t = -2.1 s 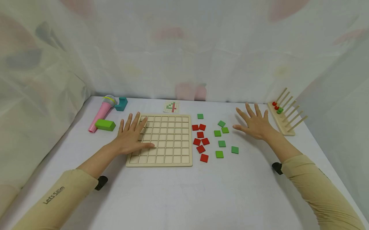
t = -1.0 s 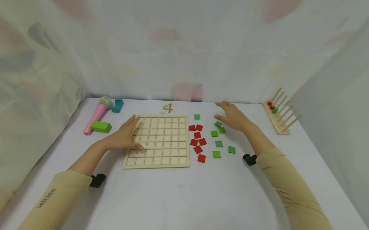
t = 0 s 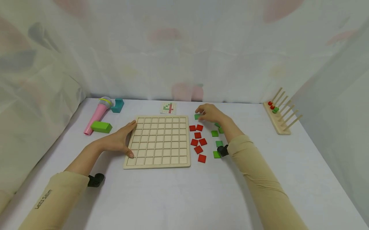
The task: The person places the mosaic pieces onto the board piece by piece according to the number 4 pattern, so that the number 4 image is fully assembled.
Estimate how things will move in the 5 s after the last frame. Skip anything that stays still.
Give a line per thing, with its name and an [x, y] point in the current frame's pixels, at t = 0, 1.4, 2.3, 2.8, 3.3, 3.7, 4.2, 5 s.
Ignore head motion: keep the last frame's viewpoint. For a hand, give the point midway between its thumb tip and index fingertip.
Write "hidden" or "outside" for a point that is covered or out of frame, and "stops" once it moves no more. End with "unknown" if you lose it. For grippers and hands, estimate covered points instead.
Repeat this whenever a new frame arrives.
dark green square mosaic tile: [197, 117] [198, 117] [183, 112] [172, 115] [169, 119] stops
right hand: [193, 116] [194, 117] [179, 111] [168, 113] [165, 117] stops

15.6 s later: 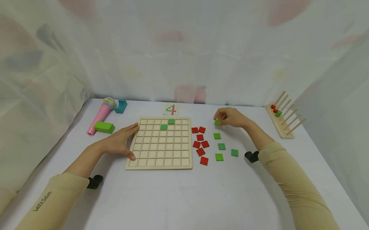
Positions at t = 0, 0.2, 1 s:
lime green square mosaic tile: [217, 122] [212, 120] [175, 121]
right hand: [213, 122] [206, 120] [171, 120]

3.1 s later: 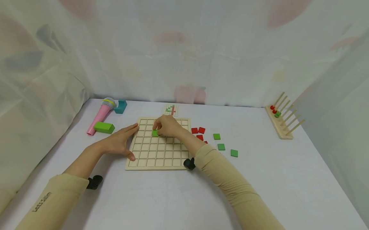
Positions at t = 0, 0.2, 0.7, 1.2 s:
right hand: [151, 132] [151, 133] [150, 133] [158, 124]

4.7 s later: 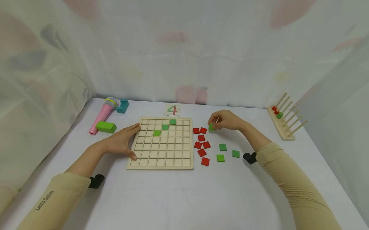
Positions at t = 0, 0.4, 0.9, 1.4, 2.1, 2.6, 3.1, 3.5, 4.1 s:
lime green square mosaic tile: [212, 127] [196, 124] [179, 127] [165, 127] [149, 135] [148, 138] stops
right hand: [207, 126] [191, 124] [173, 126] [159, 126] [144, 132] [143, 136] [143, 138] [144, 138] [153, 128]

